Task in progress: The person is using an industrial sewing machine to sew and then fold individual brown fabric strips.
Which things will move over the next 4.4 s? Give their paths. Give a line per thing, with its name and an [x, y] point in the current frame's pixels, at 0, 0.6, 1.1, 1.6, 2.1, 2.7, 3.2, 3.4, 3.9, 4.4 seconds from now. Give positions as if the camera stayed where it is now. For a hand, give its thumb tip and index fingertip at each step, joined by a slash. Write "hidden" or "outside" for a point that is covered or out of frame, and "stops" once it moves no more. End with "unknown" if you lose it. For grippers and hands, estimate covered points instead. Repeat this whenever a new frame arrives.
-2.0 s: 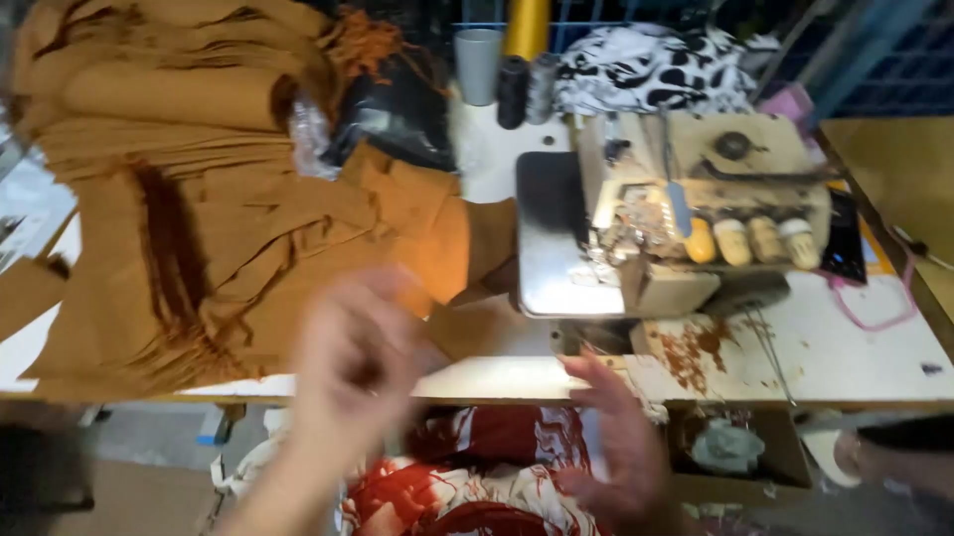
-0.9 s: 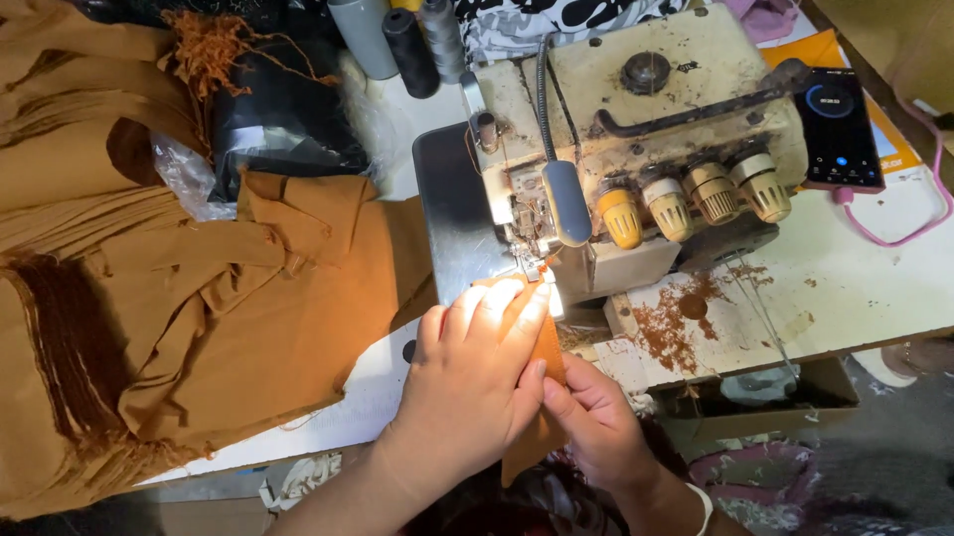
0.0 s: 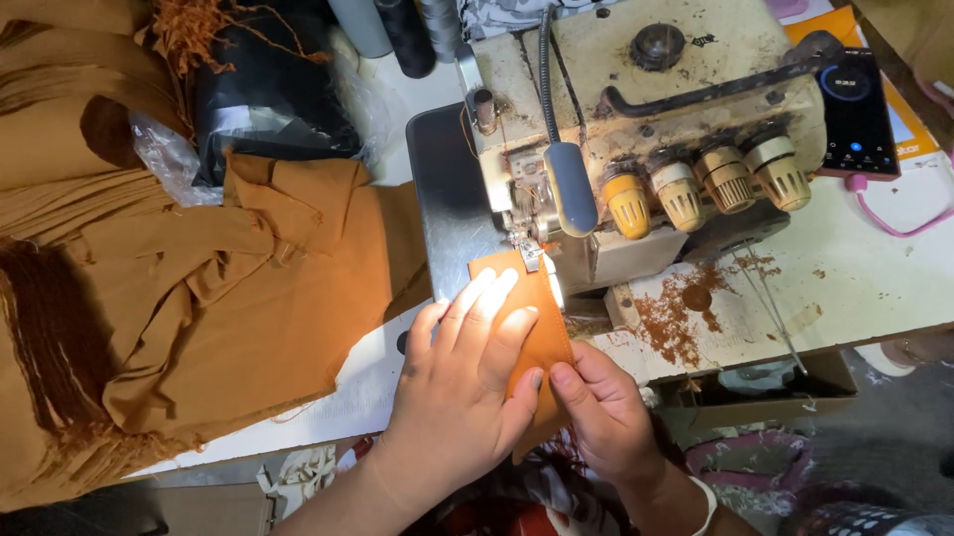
brown fabric strip: [540, 345] [518, 306] [508, 297] [509, 295] [515, 323] [517, 315] [523, 322] [518, 322] [525, 323] [495, 268]
left hand: [535, 372]/[528, 315] [542, 390]/[551, 346] [537, 390]/[544, 348] [542, 390]/[546, 351] [484, 282]/[490, 225] [498, 281]/[486, 215] [567, 426]/[571, 405] [557, 422]/[563, 405] [523, 353]/[512, 328] [531, 360]/[515, 325]
right hand: [558, 370]/[530, 357] [554, 366]/[531, 360] [550, 373]/[530, 386] [551, 373]/[524, 372] [548, 383]/[522, 368] [556, 404]/[545, 413] [578, 450]/[569, 434] [575, 463]/[566, 447] [574, 476]/[572, 448] [556, 390]/[553, 368]

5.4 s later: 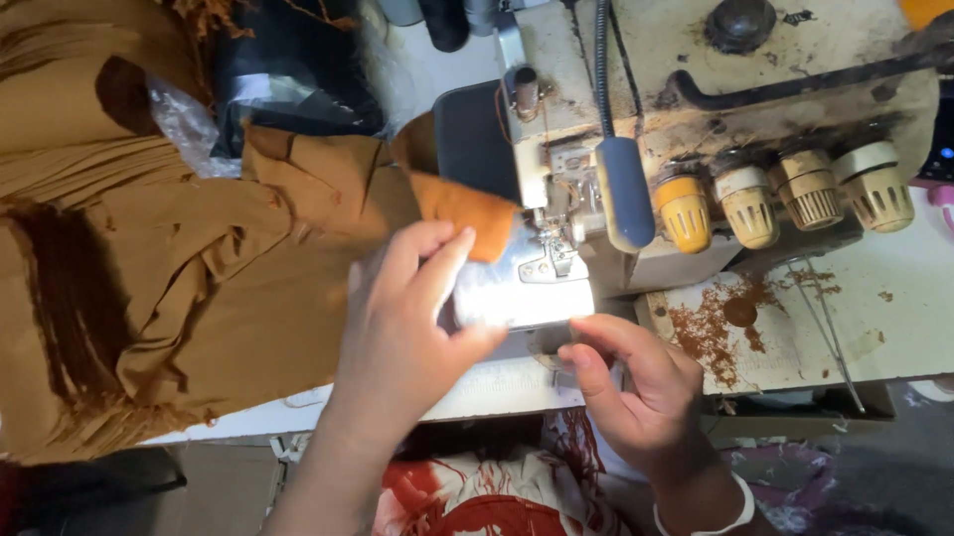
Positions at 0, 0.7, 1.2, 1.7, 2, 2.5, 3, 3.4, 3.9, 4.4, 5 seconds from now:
brown fabric strip: [459, 208] [583, 527] [521, 510] [552, 533] [542, 508] outside outside outside [400, 535] outside outside
left hand: [492, 330]/[465, 237] outside/[527, 524] outside/[484, 519] outside outside outside outside outside outside outside outside
right hand: [578, 354]/[579, 323] [642, 522]/[703, 416] [518, 518]/[514, 437] [567, 501]/[563, 520] [520, 520]/[524, 488] outside/[496, 514] [593, 535]/[569, 527] outside [566, 453]/[548, 449] outside outside

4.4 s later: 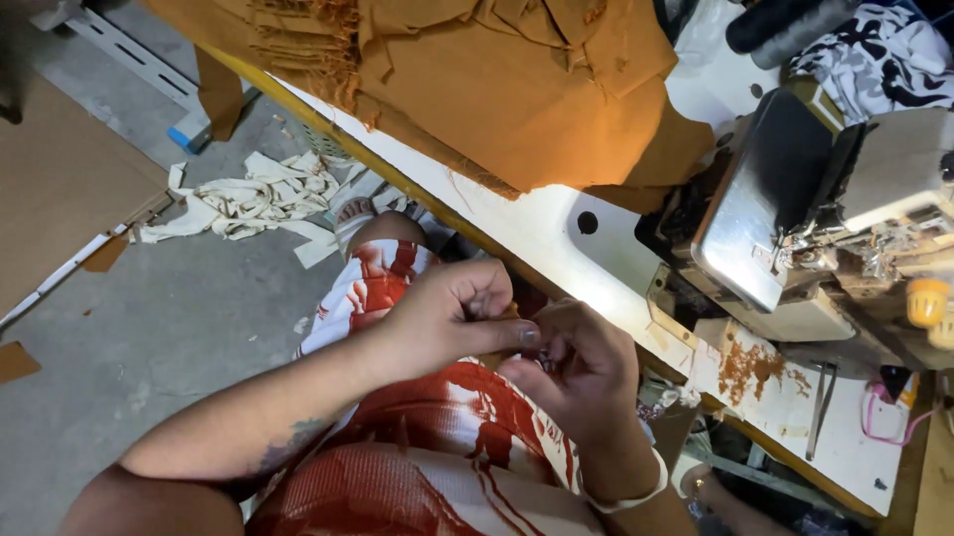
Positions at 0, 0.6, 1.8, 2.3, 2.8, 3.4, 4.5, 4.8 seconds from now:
brown fabric strip: [514, 320] [519, 361] [607, 376] [607, 343] [568, 337] [530, 342] [473, 322] [468, 338]
left hand: [534, 331]/[487, 319] [500, 359]/[489, 344] [528, 355]/[587, 344] [555, 309]/[569, 296] [566, 276]/[539, 330] [509, 341]/[513, 347] [438, 229]/[440, 210] [460, 345]/[459, 331]
right hand: [502, 366]/[535, 348] [542, 353]/[545, 363] [629, 377]/[613, 366] [652, 376]/[644, 356] [613, 372]/[605, 374] [541, 382]/[518, 379] [473, 346]/[485, 349] [463, 325]/[477, 337]

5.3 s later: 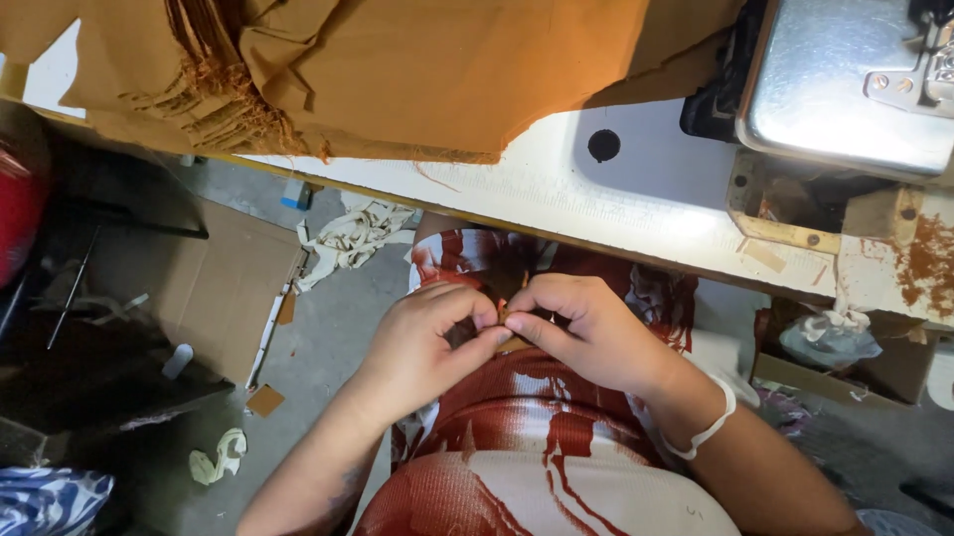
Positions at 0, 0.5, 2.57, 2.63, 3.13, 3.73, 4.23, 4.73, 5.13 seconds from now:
brown fabric strip: [510, 331] [523, 309] hidden hidden hidden [445, 307] [486, 349] [518, 354] [542, 355]
left hand: [501, 332]/[487, 328] [508, 325]/[502, 319] [466, 251]/[465, 243] [418, 288]/[424, 260] [441, 284]/[437, 281] [413, 336]/[401, 316] [479, 329]/[473, 330] [498, 337]/[482, 356] [529, 369]/[502, 373]
right hand: [512, 316]/[505, 326] [527, 330]/[523, 316] unknown

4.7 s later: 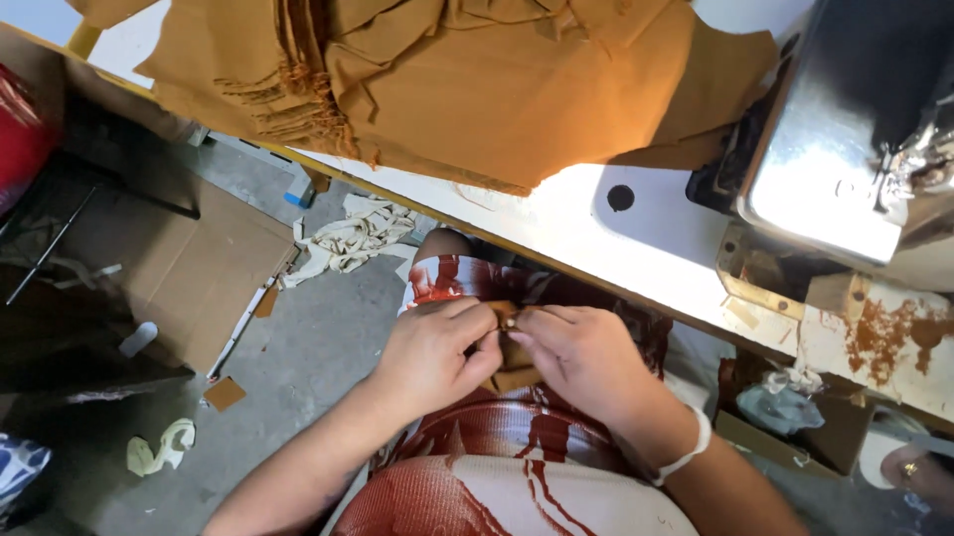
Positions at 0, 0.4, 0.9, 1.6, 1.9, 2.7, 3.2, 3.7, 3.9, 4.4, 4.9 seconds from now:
brown fabric strip: [510, 354] [534, 355] [585, 430] [684, 320] [782, 263] [886, 236] [886, 198] [846, 199] [836, 183] [765, 255] [731, 321]
left hand: [494, 335]/[477, 351] [522, 365]/[496, 367] [595, 409]/[602, 374] [697, 259]/[703, 263] [864, 173]/[868, 156] [952, 184]/[951, 174] [899, 224]/[894, 211] [893, 156]/[903, 148] [866, 158]/[883, 127] [752, 321]/[718, 318] [731, 313]/[717, 309]
right hand: [523, 335]/[519, 336] [541, 345]/[526, 344] [618, 394]/[595, 395] [702, 348]/[693, 349] [790, 302]/[809, 295] [868, 268]/[910, 276] [840, 283]/[887, 290] [819, 294]/[847, 295] [827, 297]/[849, 294] [779, 295]/[802, 281] [753, 316]/[748, 303]

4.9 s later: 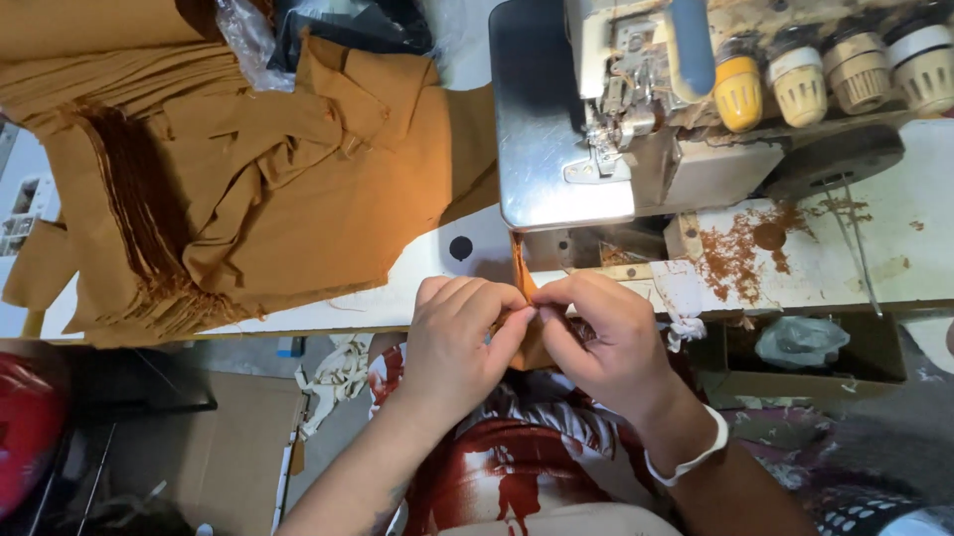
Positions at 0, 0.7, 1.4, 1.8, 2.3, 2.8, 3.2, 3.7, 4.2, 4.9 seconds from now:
brown fabric strip: [529, 320] [518, 335] [520, 332] [479, 323] [482, 340] [530, 283] [563, 265] [595, 245] [596, 230] [589, 196]
left hand: [530, 313]/[516, 315] [506, 346]/[478, 368] [513, 328]/[534, 325] [491, 341]/[503, 328] [474, 326]/[470, 310] [534, 201]/[522, 190] [573, 192]/[563, 188] [620, 256]/[623, 181] [608, 259]/[615, 234] [610, 219]/[588, 195]
right hand: [542, 308]/[528, 301] [536, 338]/[527, 343] [862, 259]/[887, 227] [530, 359]/[523, 335] [534, 359]/[529, 368] [565, 316]/[565, 328] [575, 314]/[571, 309] [602, 300]/[592, 306] [612, 303]/[600, 291] [609, 260]/[638, 254]

